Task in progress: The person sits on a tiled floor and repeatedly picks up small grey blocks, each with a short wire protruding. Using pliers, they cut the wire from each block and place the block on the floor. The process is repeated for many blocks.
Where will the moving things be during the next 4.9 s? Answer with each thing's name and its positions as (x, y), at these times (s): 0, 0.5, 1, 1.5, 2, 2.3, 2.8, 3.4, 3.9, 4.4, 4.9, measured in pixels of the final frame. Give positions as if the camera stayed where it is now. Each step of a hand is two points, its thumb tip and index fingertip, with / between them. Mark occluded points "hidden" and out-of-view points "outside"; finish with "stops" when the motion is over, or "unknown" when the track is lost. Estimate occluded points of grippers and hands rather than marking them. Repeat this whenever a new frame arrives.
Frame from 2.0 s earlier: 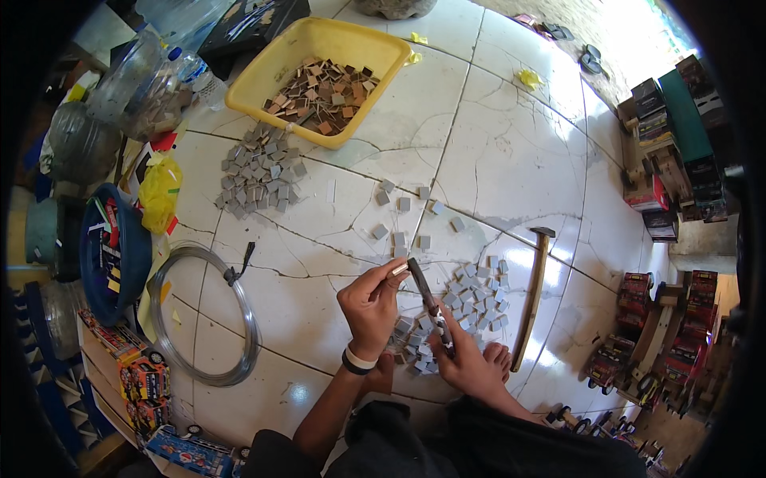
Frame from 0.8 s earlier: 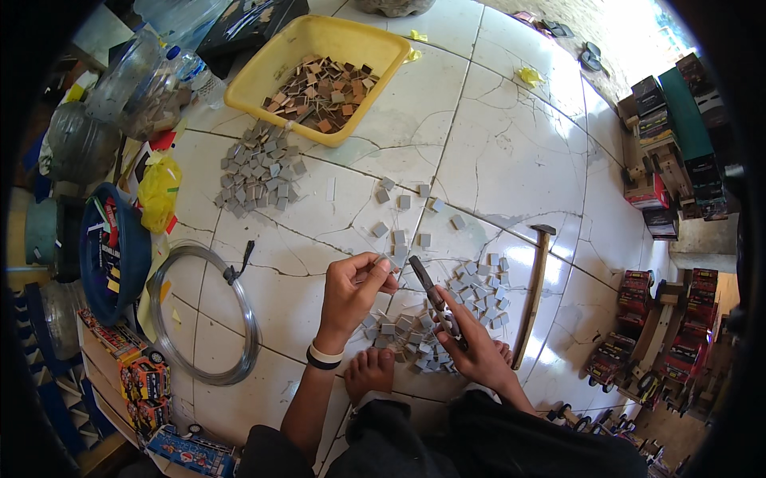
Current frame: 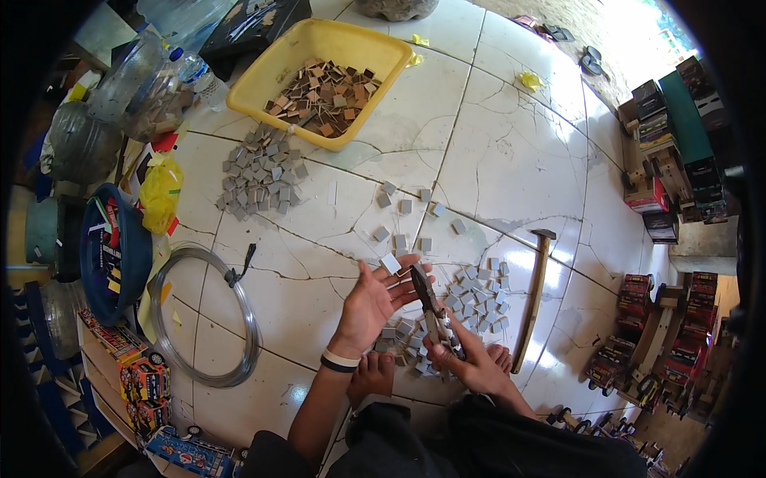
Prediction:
pliers with white handles: (432, 310) (419, 317) (421, 317) (423, 315) (425, 321) (427, 324) (427, 314) (433, 305) stops
small grey square block: (390, 263) (381, 285) (395, 274) (396, 265) (409, 259) (415, 259) (389, 248) (389, 259) (392, 255) stops
left hand: (370, 261)/(415, 258) (396, 292)/(410, 274) (383, 282)/(402, 258) (398, 269)/(402, 263) (405, 262)/(410, 262) (410, 263)/(416, 262) (390, 251)/(391, 241) (390, 263)/(391, 258) stops
right hand: (432, 349)/(431, 306) (424, 359)/(421, 309) (424, 358)/(424, 306) (420, 355)/(426, 303) (431, 361)/(417, 338) (437, 362)/(422, 344) (433, 356)/(422, 326) (437, 346)/(429, 312) (432, 350)/(436, 302) stops

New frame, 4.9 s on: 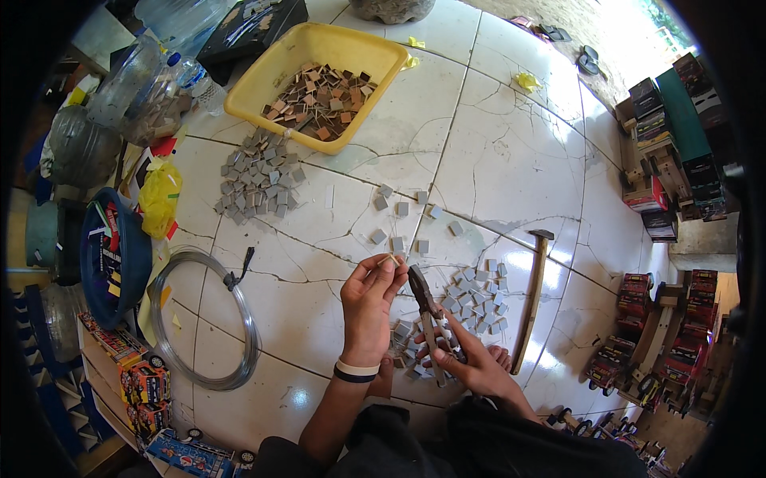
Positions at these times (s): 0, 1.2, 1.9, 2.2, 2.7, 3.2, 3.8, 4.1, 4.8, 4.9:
small grey square block: (394, 261) (394, 266) (401, 270) (394, 258) (395, 275) (396, 278) (393, 280) (393, 281) (394, 284) (389, 288)
left hand: (388, 262)/(390, 258) (394, 268)/(398, 260) (399, 269)/(405, 264) (392, 262)/(397, 255) (409, 276)/(406, 271) (414, 276)/(412, 273) (412, 277)/(411, 273) (412, 277)/(410, 274) (410, 283)/(409, 279) (406, 284)/(405, 279)
right hand: (432, 353)/(432, 307) (434, 361)/(433, 310) (453, 361)/(427, 341) (444, 355)/(427, 322) (439, 343)/(432, 309) (435, 348)/(434, 307) (434, 351)/(432, 310) (434, 350)/(432, 312) (410, 357)/(424, 355) (419, 348)/(430, 344)

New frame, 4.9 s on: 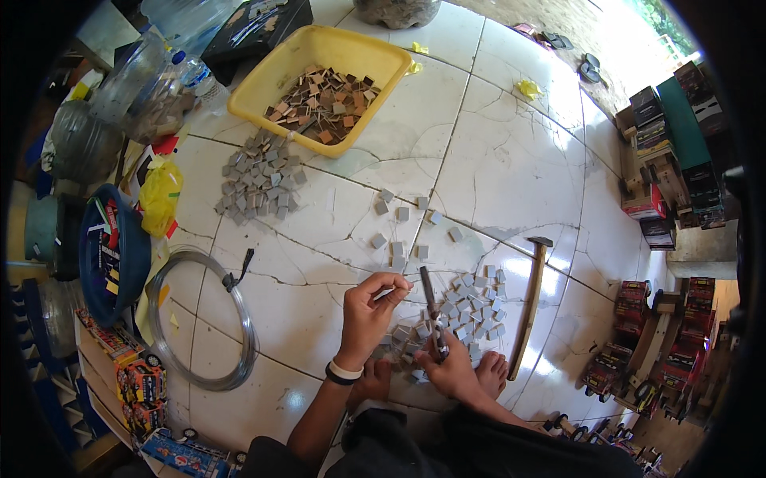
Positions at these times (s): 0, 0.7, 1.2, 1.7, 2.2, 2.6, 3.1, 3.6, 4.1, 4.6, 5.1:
pliers with white handles: (433, 314) (434, 319) (443, 305) (453, 299) (464, 292) (499, 285) (448, 297) (424, 309) (432, 308) (431, 308) (421, 308)
small grey square block: (388, 293) (393, 272) (398, 277) (402, 283) (395, 276) (388, 234) stops
small grey square block: hidden hidden hidden hidden hidden hidden (357, 321) (383, 261) (396, 262) stops
left hand: (406, 288)/(405, 284) (400, 274)/(393, 258) (404, 280)/(403, 268) (405, 286)/(403, 274) (400, 277)/(395, 264) (379, 295)/(378, 278) (362, 326)/(360, 307) (377, 269)/(376, 258) (393, 269)/(393, 260) (390, 269)/(391, 262) (392, 267)/(390, 252)
right hand: (417, 353)/(428, 349) (433, 354)/(435, 324) (450, 342)/(455, 289) (459, 345)/(450, 291) (466, 338)/(467, 282) (487, 339)/(498, 291) (449, 348)/(446, 324) (431, 355)/(436, 312) (433, 352)/(440, 307) (435, 350)/(441, 303) (424, 360)/(424, 320)

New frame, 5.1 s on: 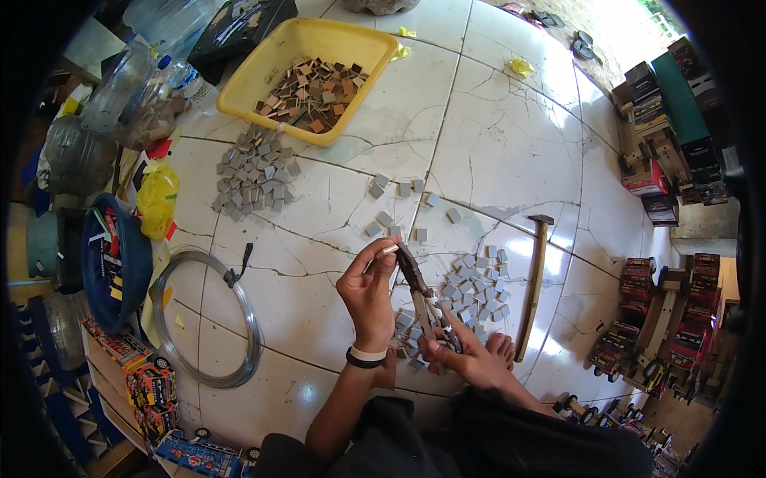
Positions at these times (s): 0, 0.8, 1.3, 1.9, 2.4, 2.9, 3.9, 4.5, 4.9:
pliers with white handles: (423, 292) (427, 284) (426, 292) (428, 289) (430, 290) (430, 291) (417, 308) (415, 306) (422, 289)
small grey square block: (390, 250) (371, 239) (377, 244) (378, 243) (375, 246) (374, 248) (376, 262) (378, 249) (384, 255)
left hand: (391, 252)/(388, 237) (367, 236)/(366, 226) (370, 241)/(372, 233) (373, 241)/(375, 234) (380, 248)/(372, 234) (390, 255)/(374, 237) (387, 276)/(400, 260) (371, 258)/(383, 249) (385, 264)/(386, 254)
right hand: (428, 344)/(427, 305) (437, 328)/(435, 281) (434, 333)/(432, 287) (436, 332)/(435, 286) (439, 333)/(438, 285) (437, 333)/(437, 285) (431, 361)/(416, 314) (430, 352)/(423, 305) (434, 342)/(432, 296)

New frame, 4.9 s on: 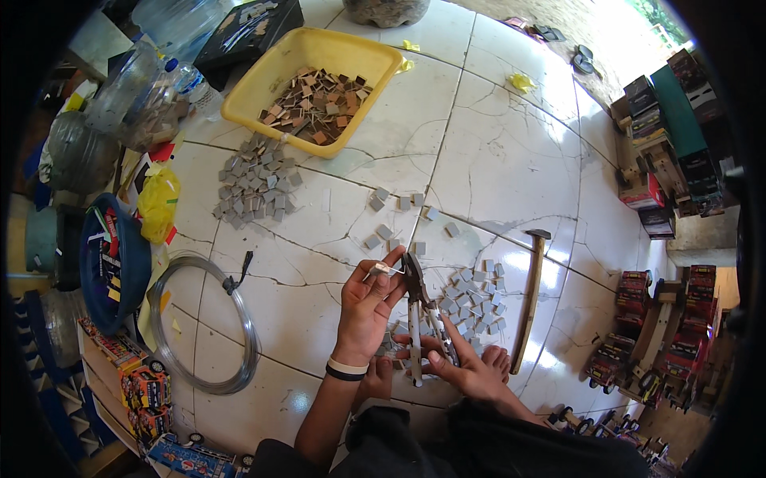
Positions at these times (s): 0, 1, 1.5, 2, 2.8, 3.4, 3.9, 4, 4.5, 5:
pliers with white handles: (420, 301) (420, 302) (441, 294) (477, 277) (460, 281) (423, 302) (428, 299) (428, 299) (426, 302) (422, 301)
small grey square block: (383, 268) (387, 274) (392, 268) (325, 214) (338, 222) (377, 215) stops
left hand: (384, 276)/(385, 266) (391, 283)/(387, 272) (401, 274)/(392, 255) (398, 337)/(404, 322) (340, 220)/(341, 215) (388, 264)/(385, 251) (394, 268)/(394, 255) (395, 268)/(394, 255) (398, 266)/(394, 255) (392, 259)/(388, 250)
right hand: (431, 354)/(430, 309) (420, 364)/(410, 333) (425, 340)/(433, 335) (460, 322)/(464, 304) (448, 327)/(451, 306) (427, 347)/(436, 308) (428, 346)/(438, 307) (427, 345)/(439, 307) (428, 351)/(434, 312) (442, 343)/(434, 293)

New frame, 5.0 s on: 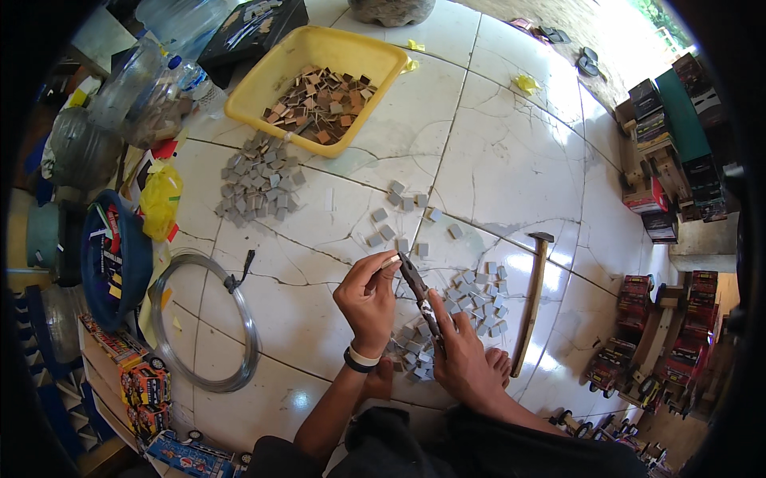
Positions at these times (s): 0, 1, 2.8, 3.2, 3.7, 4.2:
small grey square block: (391, 259) (382, 253) (388, 267) (392, 273) stops
left hand: (394, 260)/(390, 251) (383, 254)/(387, 250) (381, 272)/(390, 264) (387, 282)/(393, 266) (384, 280)/(391, 268) (395, 279)/(397, 269)
right hand: (443, 345)/(436, 295) (434, 347)/(439, 300) (429, 362)/(429, 318) (434, 356)/(424, 318) (430, 359)/(418, 322) (420, 346)/(426, 336)

